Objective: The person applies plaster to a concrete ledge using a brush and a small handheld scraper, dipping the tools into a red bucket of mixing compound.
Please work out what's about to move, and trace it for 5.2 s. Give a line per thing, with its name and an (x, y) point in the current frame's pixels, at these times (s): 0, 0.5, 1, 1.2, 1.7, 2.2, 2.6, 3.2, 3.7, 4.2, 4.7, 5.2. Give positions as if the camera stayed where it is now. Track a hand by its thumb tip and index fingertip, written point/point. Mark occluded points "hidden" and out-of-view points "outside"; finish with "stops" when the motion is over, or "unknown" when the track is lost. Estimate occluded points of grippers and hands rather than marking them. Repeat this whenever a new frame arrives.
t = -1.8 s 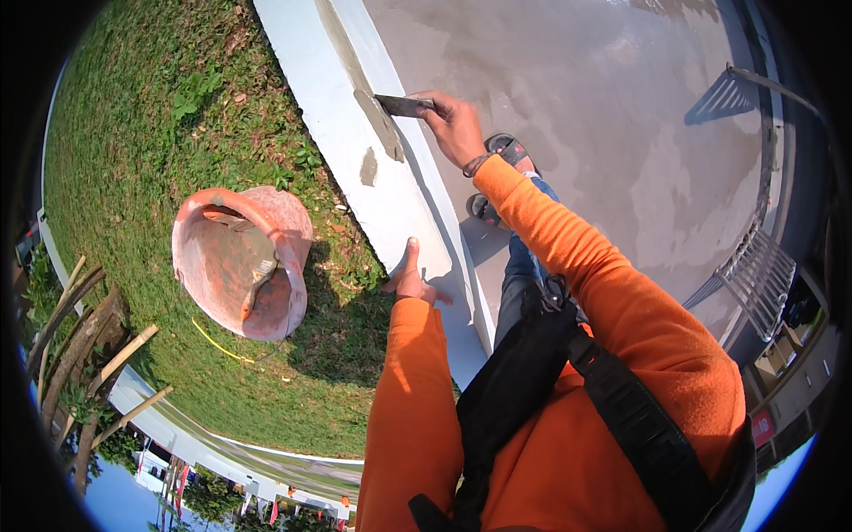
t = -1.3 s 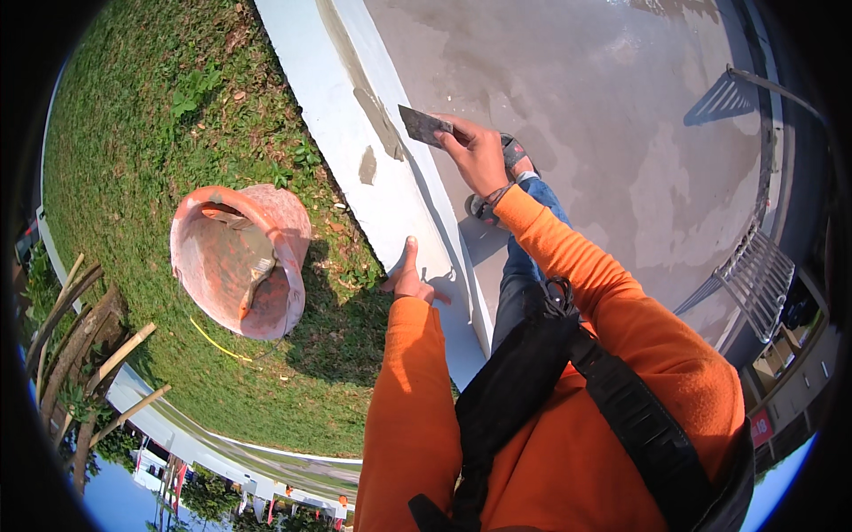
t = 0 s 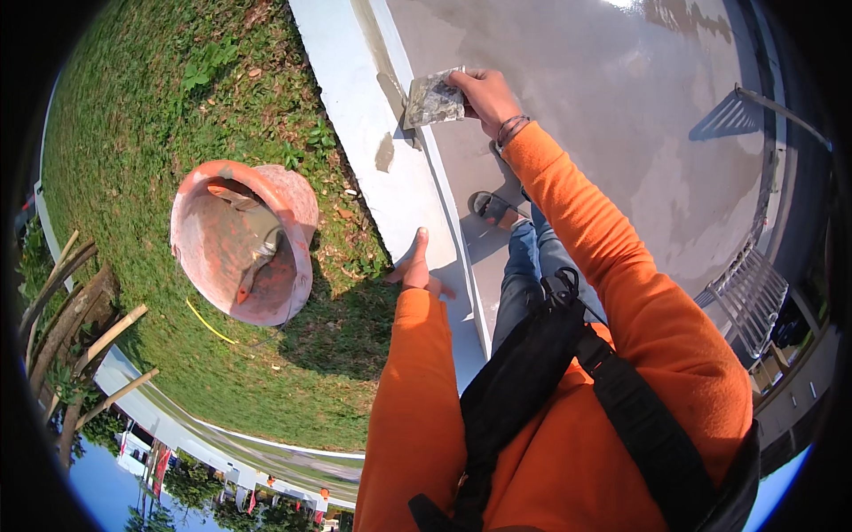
small flat metal scraper: (434, 98) (425, 101) (453, 142) (411, 79) (418, 141) (456, 113) (437, 116) (434, 146) (429, 103) (468, 148) (438, 98) (423, 155)
left hand: (422, 226)/(429, 245) (417, 229)/(424, 244) (420, 233)/(413, 260) (427, 234)/(403, 275) unknown
right hand: (448, 77)/(443, 86) (449, 126)/(437, 102) (465, 137)/(462, 127) (428, 85)/(415, 74) (443, 170)/(414, 163) (469, 103)/(470, 99) (450, 131)/(459, 123) (443, 156)/(454, 150) (451, 113)/(441, 99) (483, 137)/(475, 132) (452, 108)/(432, 91) (453, 164)/(422, 158)

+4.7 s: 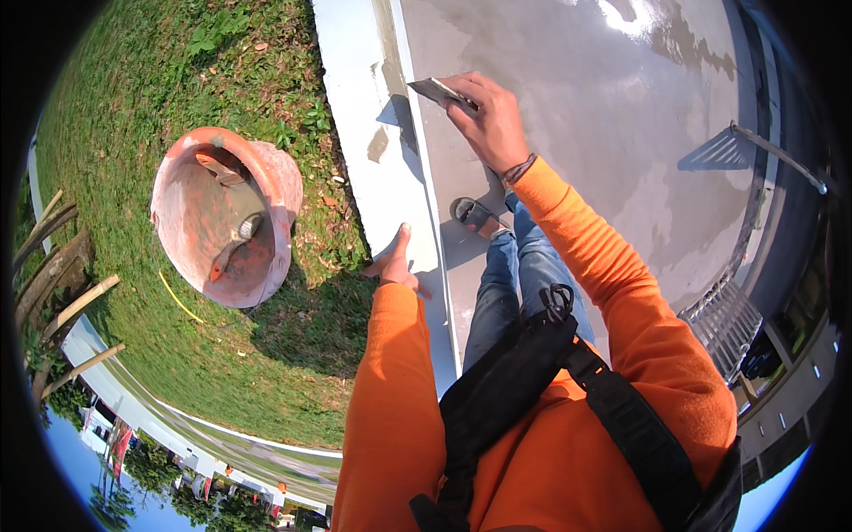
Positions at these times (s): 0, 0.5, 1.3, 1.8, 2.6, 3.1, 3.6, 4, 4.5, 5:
small flat metal scraper: (441, 94) (417, 149) (432, 144) (439, 110) (420, 108) (419, 105) (419, 103) (422, 104) (423, 108) (441, 108)
left hand: (405, 223)/(397, 245) (399, 226)/(395, 249) (401, 225)/(410, 235) (401, 224)/(387, 256) (397, 229)/(404, 244) (395, 230)/(398, 247) (395, 230)/(407, 244) (396, 229)/(400, 245) (395, 228)/(404, 243) (399, 230)/(382, 263)
right hand: (453, 106)/(436, 87) (446, 161)/(416, 152) (444, 161)/(448, 147) (451, 98)/(440, 91) (431, 99)/(425, 91) (433, 94)/(429, 86) (433, 92)/(428, 84) (435, 92)/(431, 85) (435, 96)/(432, 89) (452, 97)/(453, 92)

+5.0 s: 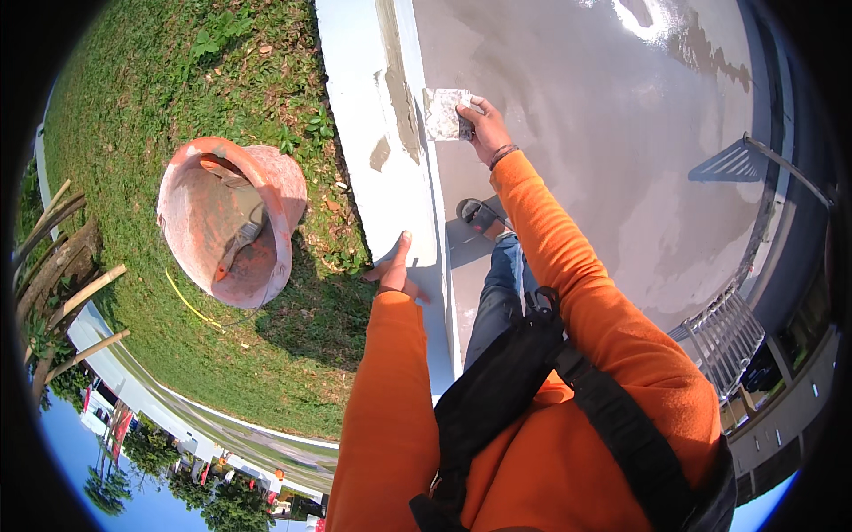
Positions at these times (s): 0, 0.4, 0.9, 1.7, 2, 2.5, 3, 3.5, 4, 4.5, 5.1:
small flat metal scraper: (447, 114) (441, 112) (419, 93) (443, 113) (435, 109) (438, 113) (432, 105) (429, 104) (430, 105) (431, 126) (427, 136)
left hand: (402, 234)/(385, 265) (414, 238)/(376, 281) (419, 233)/(375, 283) (410, 237)/(381, 277) (407, 237)/(375, 281) (407, 234)/(382, 276) (403, 240)/(370, 285) (400, 239)/(367, 289) (398, 240)/(372, 284) (398, 238)/(371, 285) (399, 241)/(374, 274)
right hand: (458, 105)/(460, 98) (454, 102)/(453, 88) (417, 78)/(410, 63) (451, 105)/(443, 96) (444, 100)/(435, 91) (444, 103)/(438, 95) (440, 95)/(435, 86) (438, 92)/(431, 83) (439, 95)/(432, 87) (441, 115)/(436, 108) (438, 123)/(437, 117)

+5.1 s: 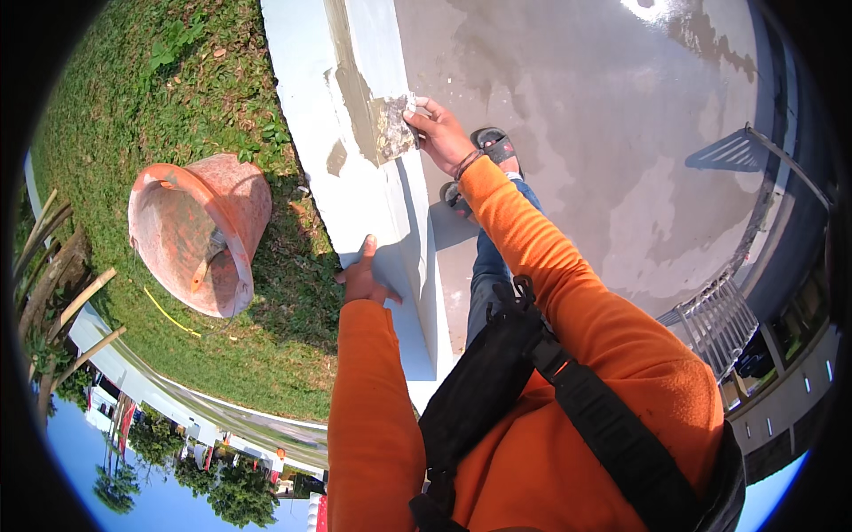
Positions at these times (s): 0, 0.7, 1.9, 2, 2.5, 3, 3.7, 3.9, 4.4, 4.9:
small flat metal scraper: (394, 128) (396, 125) (373, 114) (366, 65) (384, 119) (377, 136) (430, 104) (411, 103) (402, 103) (397, 105)
left hand: (370, 237)/(349, 268) (367, 234)/(345, 275) (394, 224)/(352, 271) (395, 224)/(354, 270) (400, 223)/(354, 269) (392, 218)/(350, 266) (383, 223)/(354, 267) (381, 226)/(357, 267) (371, 230)/(351, 262) (372, 229)/(362, 250)
right hand: (406, 114)/(405, 107) (406, 111)/(406, 105) (371, 95)/(365, 75) (361, 46)/(361, 28) (374, 99)/(376, 81) (369, 119)/(367, 98) (438, 95)/(431, 78) (416, 95)/(407, 79) (409, 92)/(397, 78) (401, 96)/(393, 81)

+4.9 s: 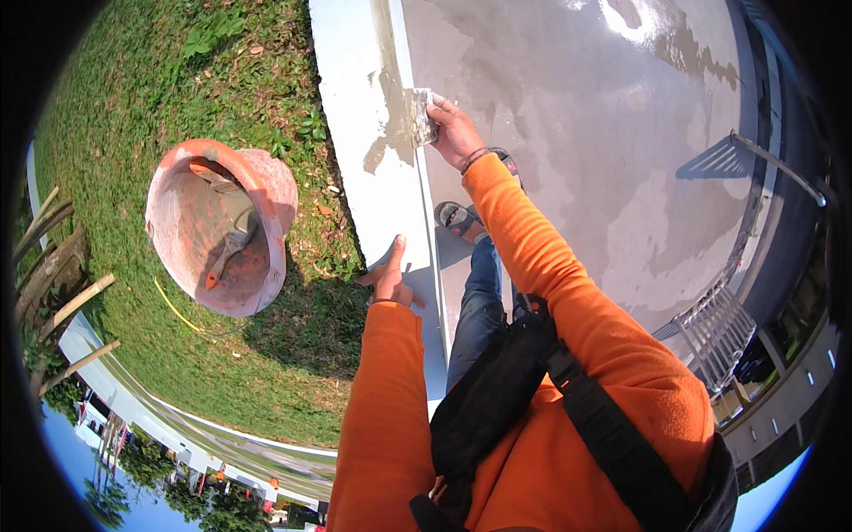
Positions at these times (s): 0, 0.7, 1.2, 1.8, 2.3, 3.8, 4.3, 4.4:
small flat metal scraper: (422, 117) (417, 118) (443, 113) (426, 114) (442, 119) (409, 115) (441, 114) (455, 147)
left hand: (391, 239)/(377, 263) (385, 239)/(385, 255) (392, 239)/(401, 248) (393, 238)/(402, 246) (389, 237)/(386, 254) (410, 235)/(368, 287) (409, 225)/(361, 277) (392, 237)/(363, 274)
right hand: (427, 108)/(418, 95) (430, 108)/(425, 99) (457, 106)/(462, 100) (442, 105)/(447, 96) (458, 112)/(462, 104) (418, 105)/(418, 81) (456, 101)/(443, 96) (467, 136)/(453, 130)

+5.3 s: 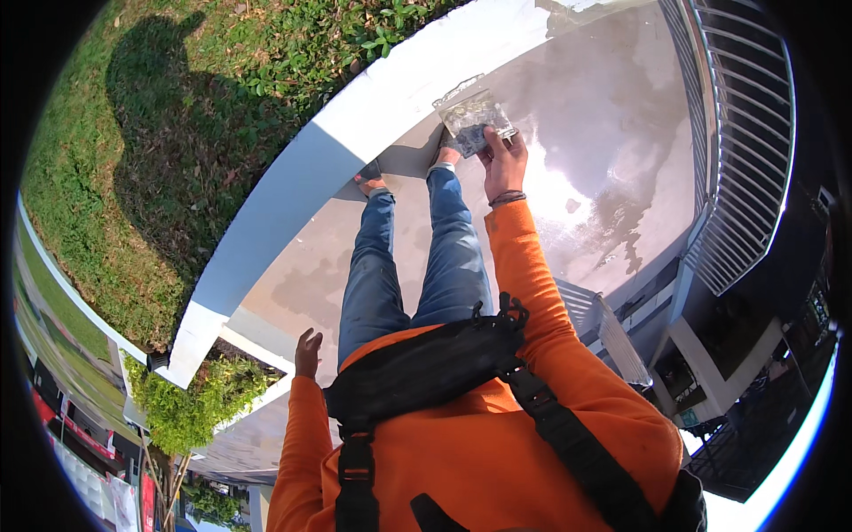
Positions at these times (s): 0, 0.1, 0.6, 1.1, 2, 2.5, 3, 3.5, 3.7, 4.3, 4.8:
small flat metal scraper: (477, 122) (482, 125) (426, 116) (446, 101) (438, 118) (429, 114) (449, 127) (449, 134) (444, 144) (428, 123) (492, 115)
left hand: (319, 335)/(311, 328) (320, 334)/(313, 327) (315, 318)/(314, 310) (315, 319)/(314, 311) (329, 322)/(326, 315) (348, 323)/(344, 317) (361, 322)/(356, 316) (362, 320)/(359, 314) (364, 319)/(361, 314) stops
right hand: (490, 128)/(494, 124) (495, 132)/(501, 126) (433, 151)/(411, 134) (458, 125)/(445, 100) (441, 148)/(423, 123) (436, 147)/(409, 139) (458, 139)/(461, 120) (458, 134)/(462, 134) (455, 144)/(464, 139) (438, 119)/(451, 109) (507, 116)/(508, 113)

